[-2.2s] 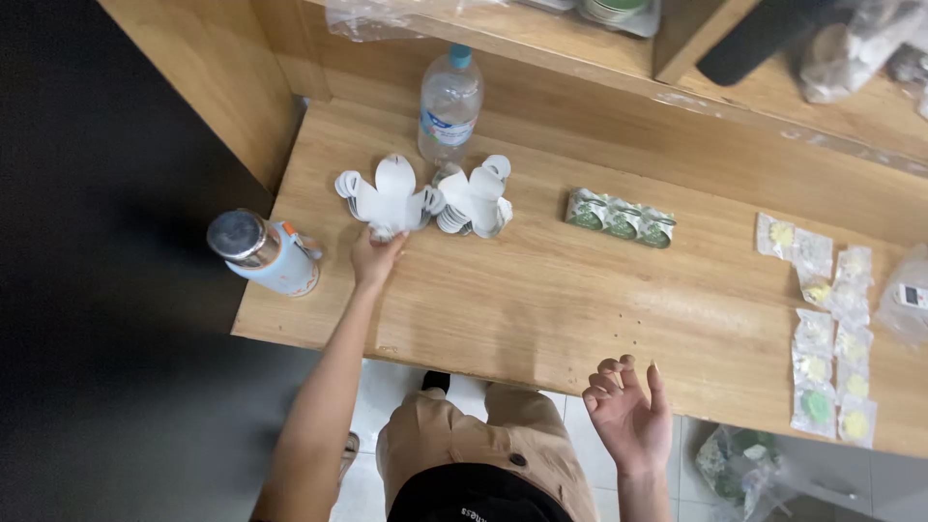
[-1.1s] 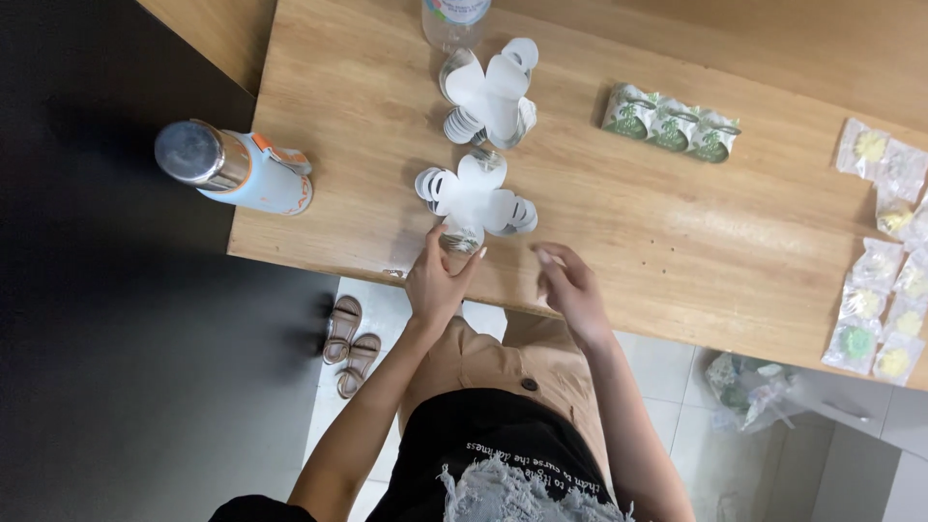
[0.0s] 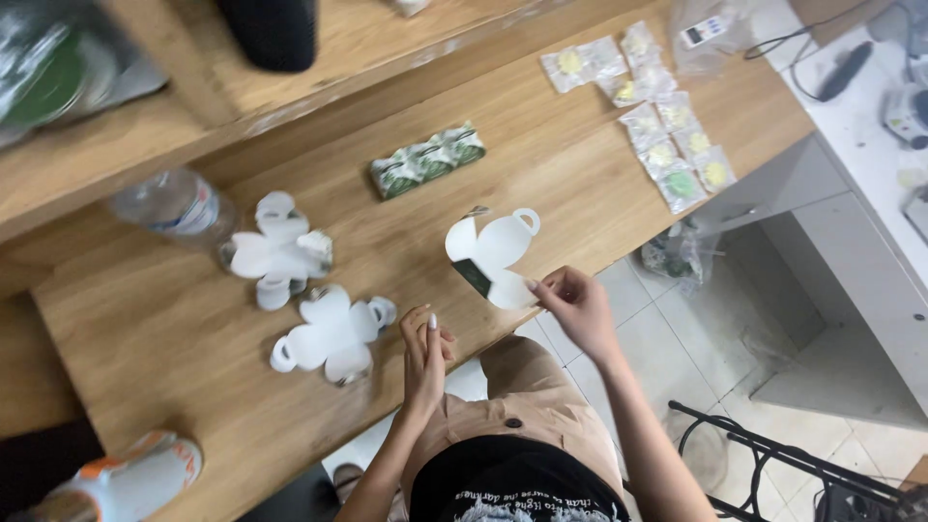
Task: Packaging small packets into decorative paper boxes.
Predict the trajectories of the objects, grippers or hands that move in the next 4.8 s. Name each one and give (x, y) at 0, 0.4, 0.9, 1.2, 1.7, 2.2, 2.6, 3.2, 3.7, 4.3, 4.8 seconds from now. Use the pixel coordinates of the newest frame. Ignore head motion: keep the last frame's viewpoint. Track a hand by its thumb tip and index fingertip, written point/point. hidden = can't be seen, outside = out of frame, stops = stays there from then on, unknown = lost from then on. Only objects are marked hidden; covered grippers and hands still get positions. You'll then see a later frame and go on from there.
white and green leaf-print paper box: (490, 258) (499, 225) (472, 257) (465, 250) (477, 243) (479, 242) (478, 253) stops
clear packet with yellow flower: (624, 91) (624, 91) (624, 91) (624, 91) (599, 104) (538, 213) (503, 235) (480, 249) stops
left hand: (433, 320)/(428, 308) (467, 293)/(450, 283) (487, 283)/(466, 283) (515, 286)/(495, 279) (503, 277)/(483, 268) (473, 277)/(457, 266) (476, 278)/(458, 266) (462, 282)/(452, 262) (455, 285)/(442, 262) (454, 286)/(429, 263) (466, 277)/(414, 273)
right hand: (534, 287)/(544, 298) (509, 254)/(519, 258) (592, 207)/(586, 210) (587, 126)/(598, 115) (572, 129)/(590, 99) (508, 257)/(500, 211) (491, 258)/(478, 209) (490, 269)/(457, 232) (491, 261)/(471, 227) (486, 261)/(474, 222) (507, 213)/(507, 188)

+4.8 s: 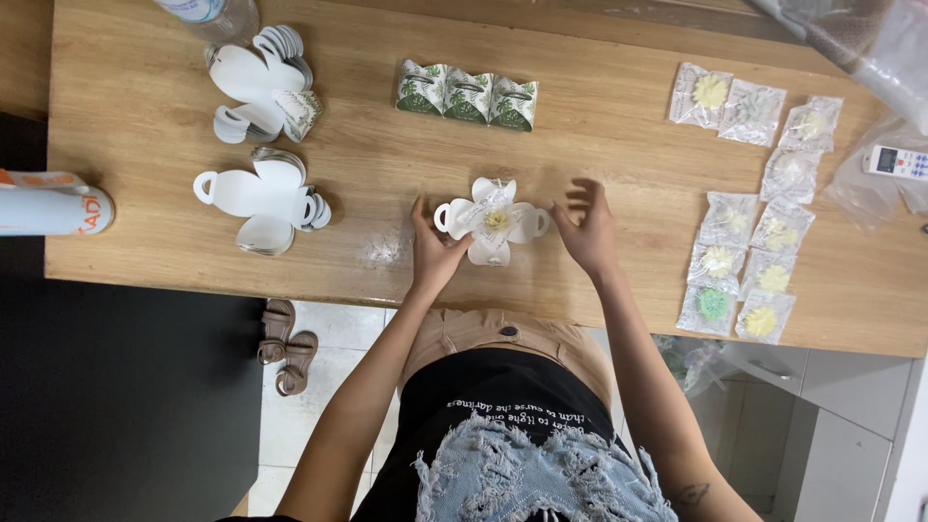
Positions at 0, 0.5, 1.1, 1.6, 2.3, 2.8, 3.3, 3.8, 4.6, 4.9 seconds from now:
white and green leaf-print paper box: (492, 222) (501, 221) (499, 218) (485, 218) (481, 217) (488, 213) (492, 223) (490, 221) (539, 267) (547, 286)
left hand: (469, 233)/(422, 195) (478, 214)/(471, 215) (499, 240)/(482, 184) (496, 239)/(492, 195) (494, 238)/(488, 199) (497, 236)/(493, 197) (501, 245)/(501, 213) (495, 240)/(496, 218) (537, 277)/(535, 272) (546, 297)/(542, 289)
right hand: (546, 203)/(570, 176) (525, 215)/(530, 224) (516, 230)/(533, 200) (502, 240)/(501, 215) (500, 231)/(504, 218) (492, 227)/(500, 219) (499, 242)/(504, 230) (508, 229)/(509, 222) (545, 276)/(552, 271) (563, 296)/(568, 282)

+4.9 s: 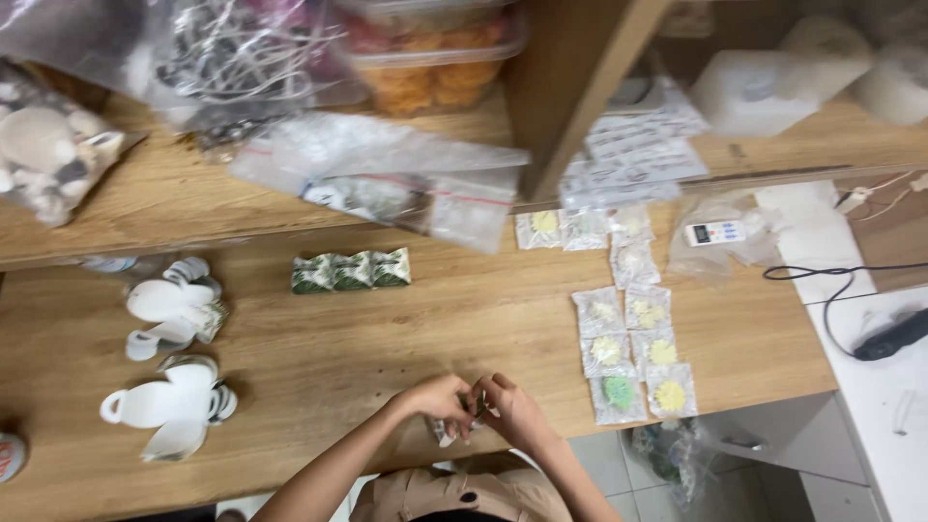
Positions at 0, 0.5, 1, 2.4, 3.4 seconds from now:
white and green leaf-print paper box: (467, 410) (490, 399) (471, 383) (482, 370) (472, 379)
left hand: (473, 421)/(468, 415) (481, 417)/(478, 409) (468, 388)/(469, 380) (467, 366)/(475, 335) (468, 376)/(469, 361)
right hand: (479, 415)/(479, 400) (505, 413)/(499, 389) (489, 390)/(490, 386) (493, 378)/(496, 370) (488, 385)/(491, 377)

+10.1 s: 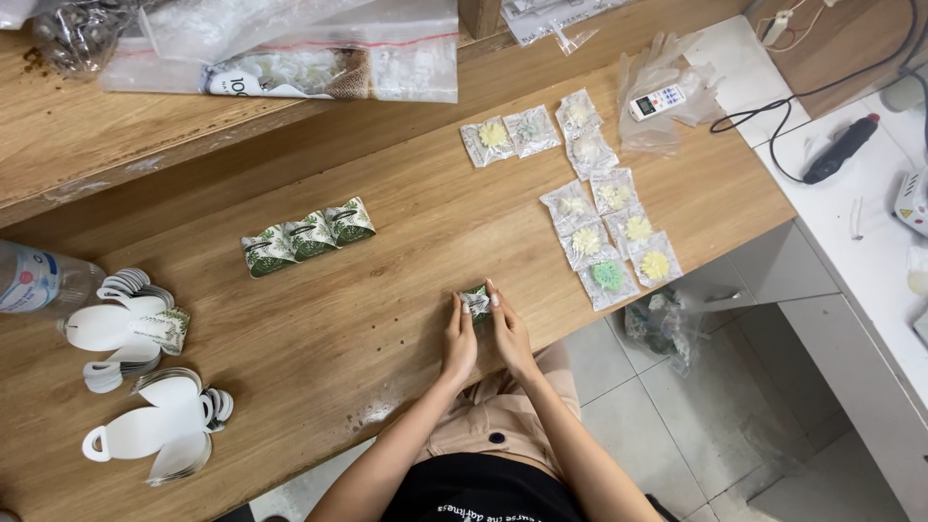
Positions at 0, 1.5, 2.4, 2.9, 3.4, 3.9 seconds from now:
white and green leaf-print paper box: (477, 306) (467, 323) (506, 331) (597, 308) (558, 322) (479, 320)
left hand: (465, 306)/(454, 291) (475, 317)/(464, 303) (494, 340)/(488, 343) (549, 302)/(578, 300) (538, 328)/(559, 318) (474, 322)/(497, 315)
right hand: (494, 300)/(488, 283) (489, 314)/(492, 314) (547, 329)/(544, 326) (624, 328)/(634, 305) (551, 317)/(560, 302) (495, 310)/(501, 305)

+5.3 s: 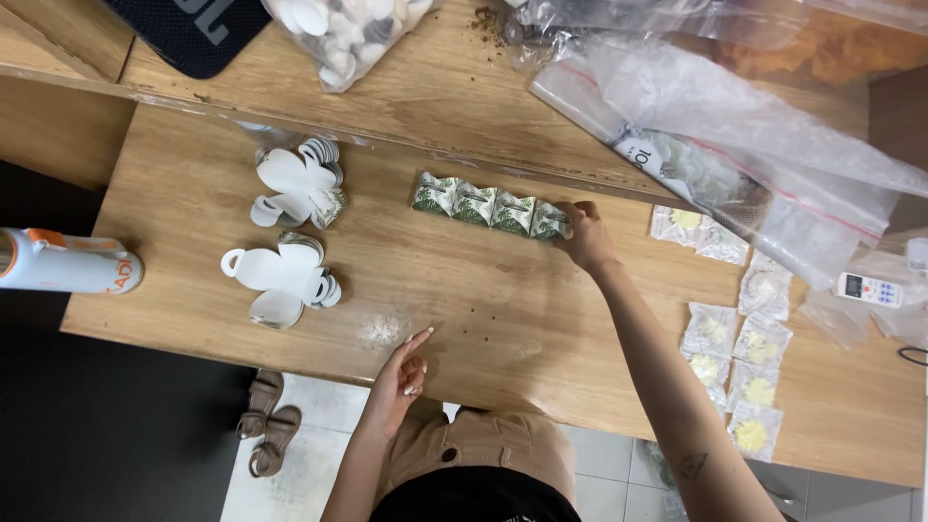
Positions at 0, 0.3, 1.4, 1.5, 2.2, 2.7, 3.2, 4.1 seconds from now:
white and green leaf-print paper box: hidden hidden hidden hidden (295, 281) (281, 283) (422, 311) (544, 329)
left hand: (409, 343)/(431, 334) (390, 346)/(411, 337) (320, 356)/(286, 340) (294, 349)/(238, 334) (303, 323)/(264, 308) (288, 320)/(247, 308) (383, 365)/(358, 322) (518, 348)/(506, 315)
right hand: (551, 243)/(557, 203) (552, 239)/(557, 199) (542, 264)/(579, 227) (531, 290)/(559, 255) (497, 305)/(513, 275) (497, 309)/(514, 281) (522, 339)/(546, 313) (739, 393)/(749, 384)

